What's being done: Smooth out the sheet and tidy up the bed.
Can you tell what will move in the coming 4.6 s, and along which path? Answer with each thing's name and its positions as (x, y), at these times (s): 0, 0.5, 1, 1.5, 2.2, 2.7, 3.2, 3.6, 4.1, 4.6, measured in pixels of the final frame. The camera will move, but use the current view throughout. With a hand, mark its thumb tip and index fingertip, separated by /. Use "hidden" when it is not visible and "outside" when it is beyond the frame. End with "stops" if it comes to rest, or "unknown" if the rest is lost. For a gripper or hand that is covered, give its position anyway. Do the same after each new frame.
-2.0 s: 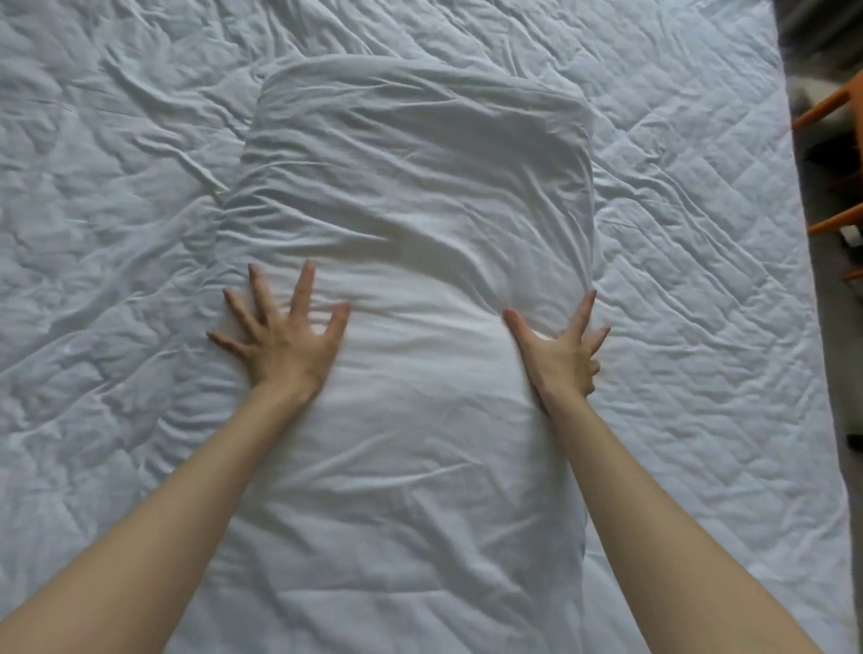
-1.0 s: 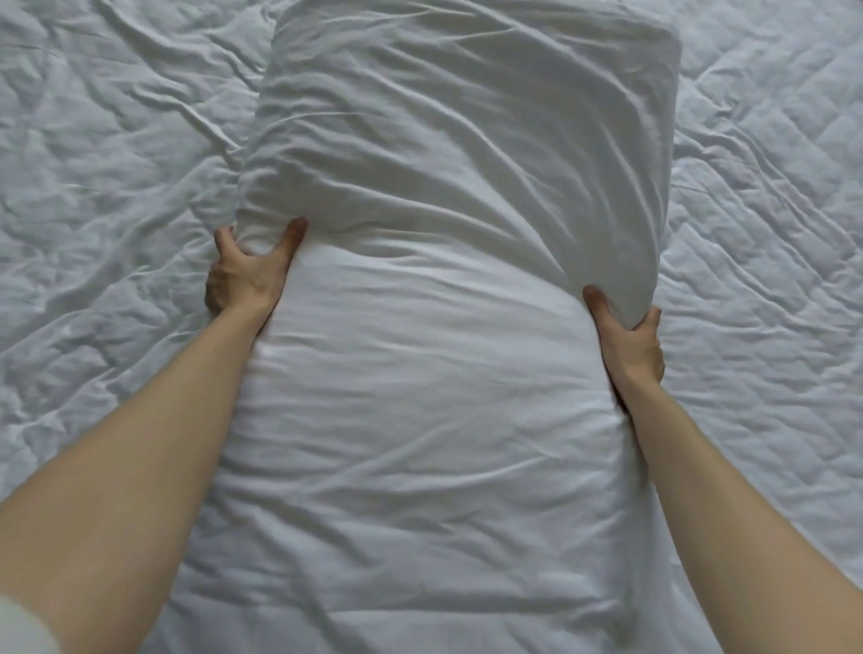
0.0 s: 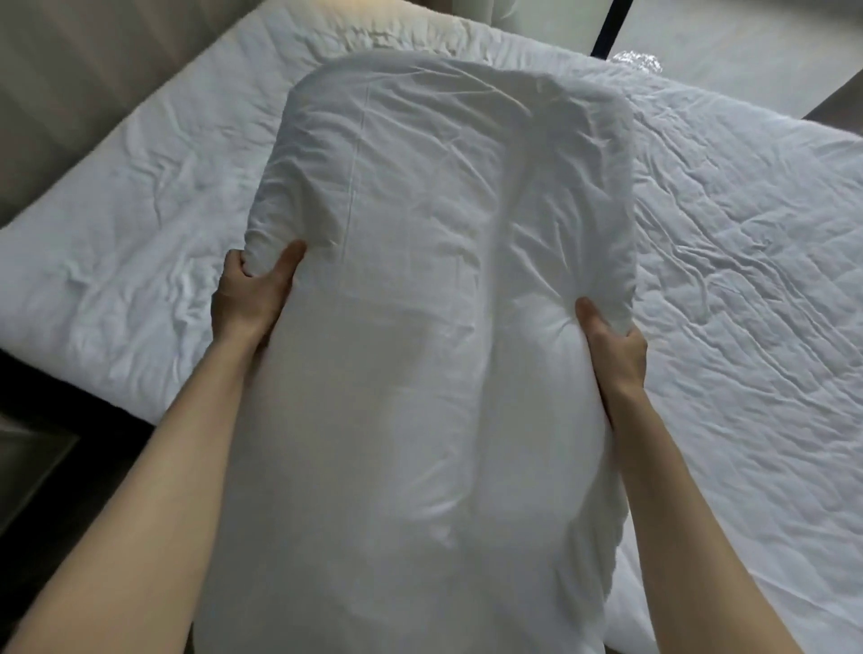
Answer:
wrinkled white pillow: (431, 357) (81, 308) outside outside (164, 90) (152, 80) (177, 90) (193, 95) (191, 103) (149, 68)
left hand: (300, 240)/(272, 261) outside outside outside (123, 89)/(125, 84) (174, 119)/(181, 101) (145, 68)/(129, 58) (137, 53)/(111, 70) (100, 51)/(105, 78) outside
right hand: (581, 298)/(594, 313) (261, 211)/(310, 228) outside outside (227, 88)/(279, 125) (257, 100)/(275, 116) (235, 83)/(298, 94) (252, 102)/(303, 115) (262, 99)/(299, 129) (232, 78)/(272, 104)

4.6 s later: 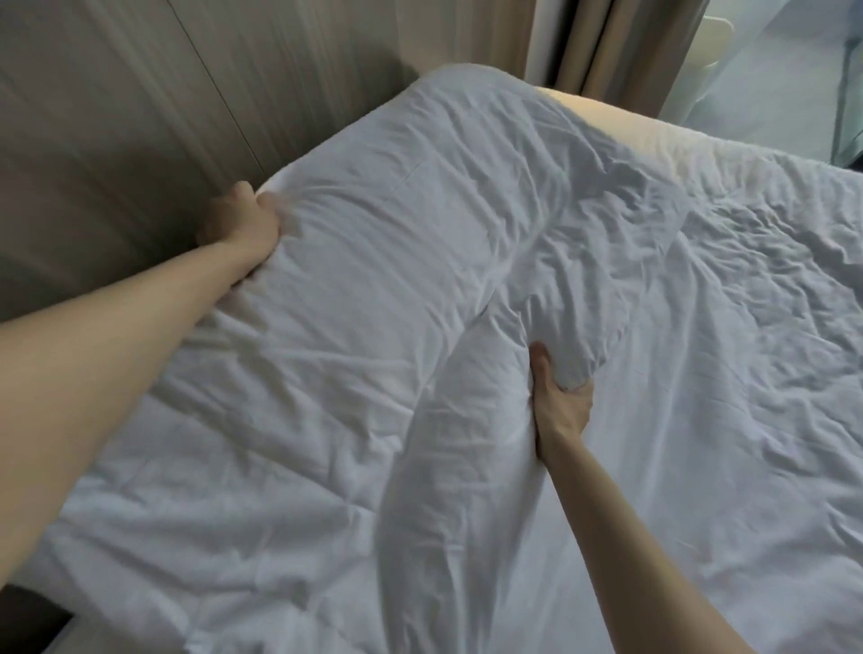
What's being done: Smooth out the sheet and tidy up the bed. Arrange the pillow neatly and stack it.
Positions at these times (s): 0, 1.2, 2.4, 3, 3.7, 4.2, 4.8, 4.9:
wrinkled white pillow: (398, 330) (382, 357) (396, 351) (383, 371) (390, 419) stops
left hand: (263, 190)/(245, 202) (305, 394)/(280, 354) (333, 420)/(303, 372) outside/(297, 574) unknown
right hand: (539, 344)/(575, 363) (411, 427)/(428, 367) (480, 366)/(536, 314) outside/(388, 576) unknown

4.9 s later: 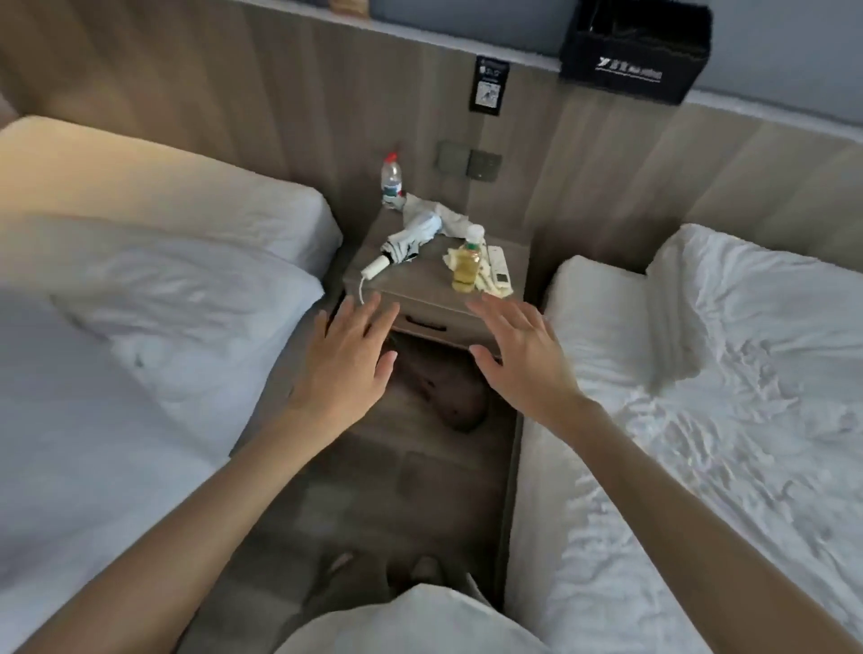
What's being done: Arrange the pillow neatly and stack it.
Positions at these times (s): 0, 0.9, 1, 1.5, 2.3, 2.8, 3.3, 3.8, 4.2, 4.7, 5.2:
white pillow with gold logo: hidden outside outside outside outside (51, 316) (167, 308) (182, 293) (187, 291) (181, 278) (273, 326)
left hand: (393, 352)/(392, 302) outside outside outside outside outside (58, 335)/(53, 341) (126, 290)/(103, 331) (93, 293)/(87, 337) (72, 287)/(54, 312) (180, 301)/(172, 296)
right hand: (474, 346)/(472, 299) outside outside outside/(34, 307) (26, 344)/(76, 344) outside/(15, 242) (163, 281)/(198, 260) (211, 260)/(250, 260) (208, 241)/(238, 257) (239, 233)/(257, 244) (357, 315)/(380, 325)

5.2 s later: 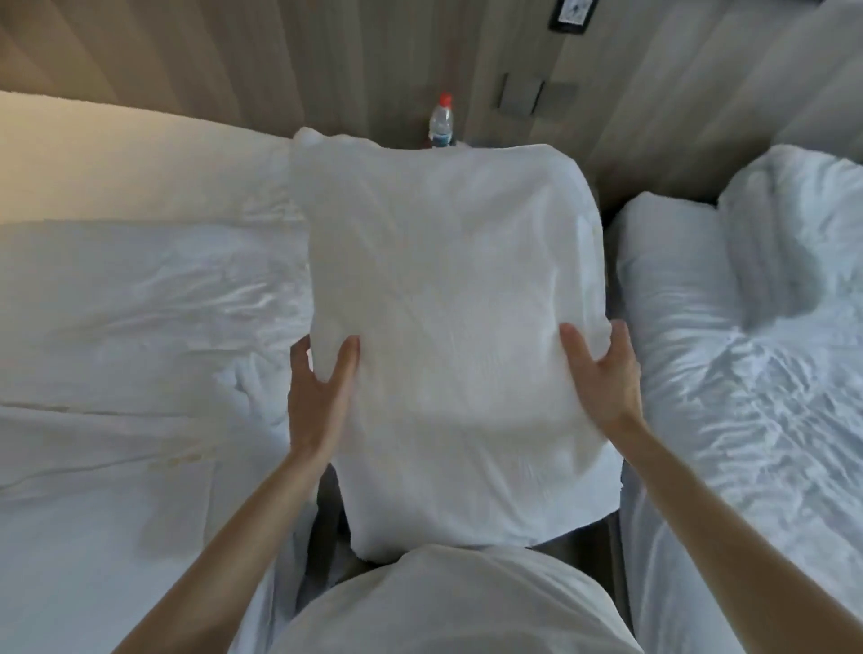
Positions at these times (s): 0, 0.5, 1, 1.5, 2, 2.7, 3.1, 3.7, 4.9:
white pillow with gold logo: (458, 351) (793, 382) outside outside outside outside outside outside outside
left hand: (353, 340)/(330, 332) (695, 303)/(679, 277) outside outside outside outside outside outside outside
right hand: (566, 326)/(583, 330) outside outside outside outside outside outside outside outside

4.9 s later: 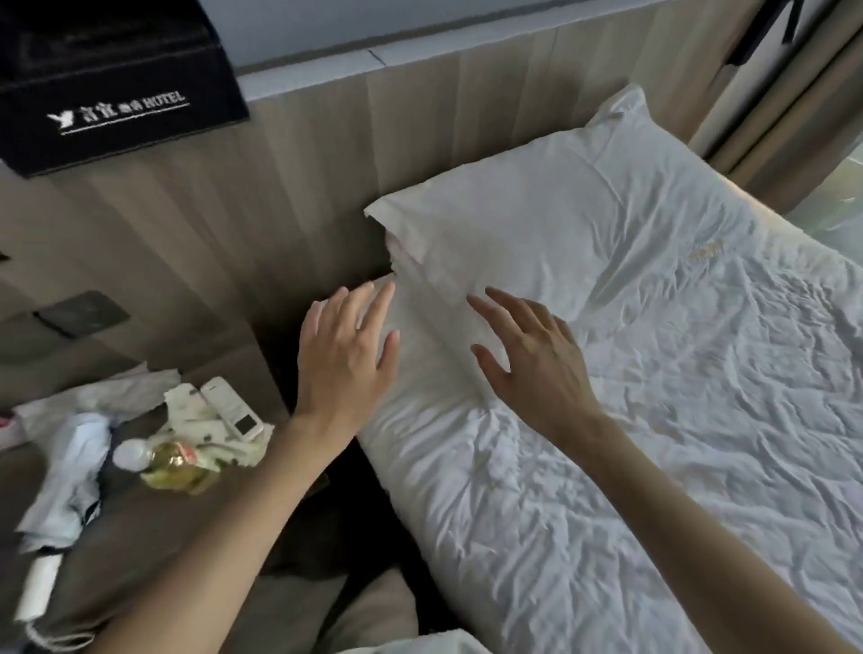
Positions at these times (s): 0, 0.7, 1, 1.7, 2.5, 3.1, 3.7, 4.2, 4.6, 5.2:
left hand: (391, 334)/(382, 289) outside unknown
right hand: (476, 345)/(477, 297) outside unknown

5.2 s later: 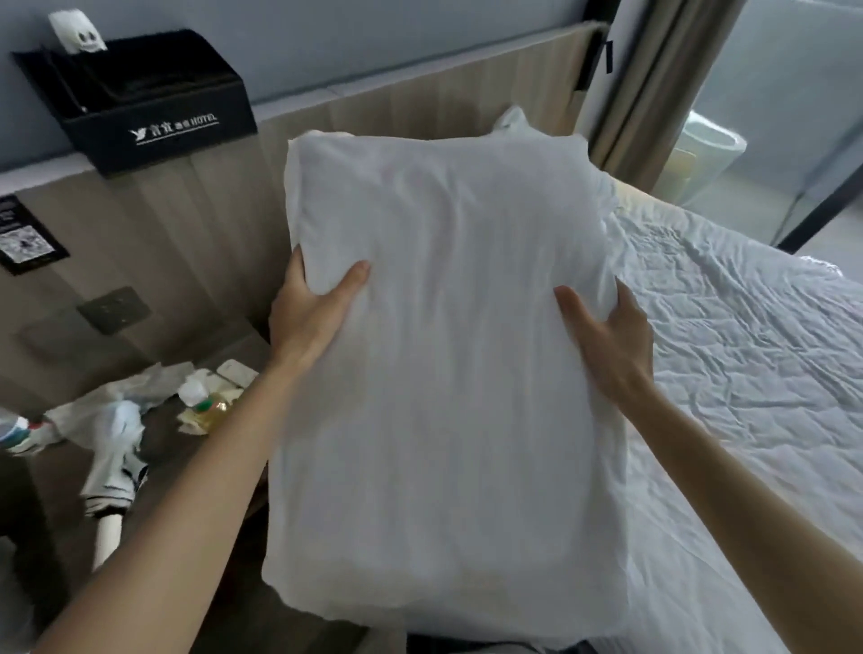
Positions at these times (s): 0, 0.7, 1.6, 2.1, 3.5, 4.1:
smooth white flanged pillow: (452, 371) (460, 214) (480, 163) (473, 162) (467, 165) (468, 115)
left hand: (366, 259)/(324, 239) (450, 103)/(422, 105) (484, 125)/(481, 116) (456, 143)/(452, 130) (446, 246)/(470, 186) (443, 144)/(466, 103)
right hand: (565, 287)/(587, 274) (531, 164)/(565, 152) (523, 135)/(540, 122) (475, 162)/(497, 148) (515, 178)/(552, 183) (522, 72)/(526, 83)

